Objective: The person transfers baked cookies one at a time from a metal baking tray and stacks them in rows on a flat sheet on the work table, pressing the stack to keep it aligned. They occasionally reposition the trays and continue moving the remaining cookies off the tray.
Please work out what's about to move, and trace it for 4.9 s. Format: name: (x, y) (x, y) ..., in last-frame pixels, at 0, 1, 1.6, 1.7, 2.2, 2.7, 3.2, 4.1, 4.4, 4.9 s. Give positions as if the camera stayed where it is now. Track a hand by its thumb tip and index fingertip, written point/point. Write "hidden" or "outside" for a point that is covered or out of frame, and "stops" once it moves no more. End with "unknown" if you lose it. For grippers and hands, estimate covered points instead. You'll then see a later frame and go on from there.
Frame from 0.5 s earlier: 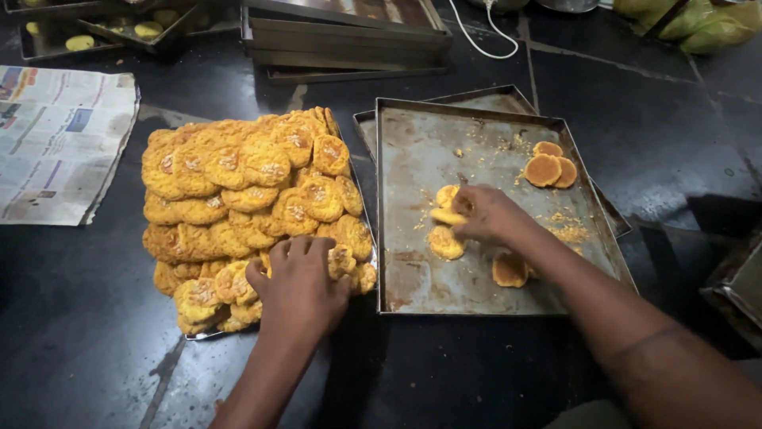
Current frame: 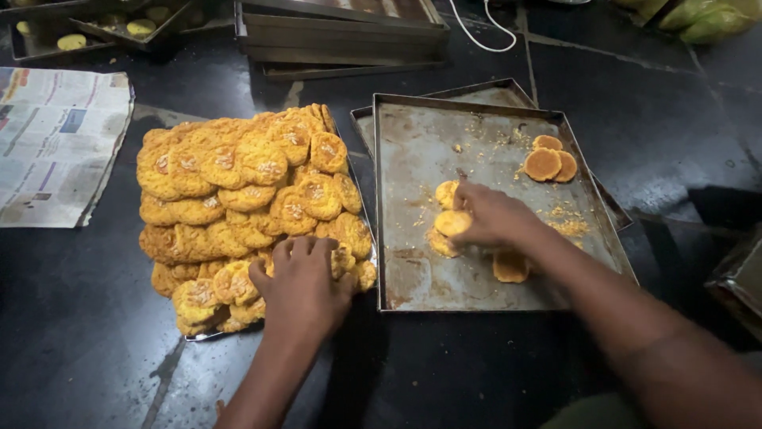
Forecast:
round yellow cookie: (452, 223) (325, 205) (186, 259) (181, 268) (170, 276) (173, 272) (176, 266) stops
round yellow cookie: (442, 243) (342, 215) (262, 228) (257, 246) (215, 265) (220, 265) (229, 255) stops
round yellow cookie: (448, 193) (448, 193) (448, 193) (448, 193) (448, 193) (448, 193) (448, 193) (452, 193) (454, 193) (443, 211)
yellow cookie with browned underside: (511, 267) (511, 267) (511, 267) (511, 267) (511, 267) (511, 267) (511, 267) (496, 263) (494, 252) (477, 225)
left hand: (352, 279)/(331, 242) (325, 218)/(308, 203) (173, 251)/(182, 280) (167, 263)/(174, 273) (161, 281)/(159, 283) (169, 285)/(162, 275) (176, 272)/(140, 255) (453, 191)/(450, 163) (447, 193)/(444, 186) (437, 207)/(435, 194)
right hand: (450, 245)/(460, 206) (328, 239)/(318, 191) (228, 255)/(254, 196) (231, 274)/(254, 224) (188, 295)/(205, 248) (204, 286)/(212, 253) (303, 220)/(315, 205) (503, 250)/(500, 236) (501, 247)/(498, 238) (488, 232)/(477, 208)

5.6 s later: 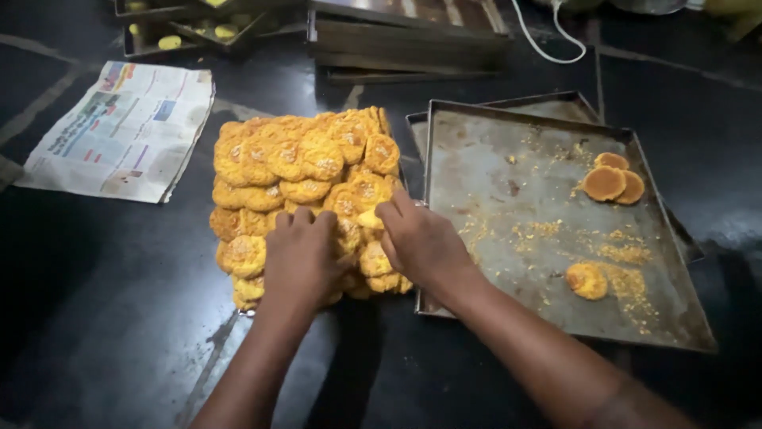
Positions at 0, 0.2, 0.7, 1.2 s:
yellow cookie with browned underside: (371, 219) (370, 230) (372, 235) (376, 236)
round golden cookie: (587, 280) (587, 280) (587, 280) (481, 220)
right hand: (382, 235)/(386, 220) (385, 247)/(382, 230) (376, 253)/(383, 234) (479, 233)/(491, 215)

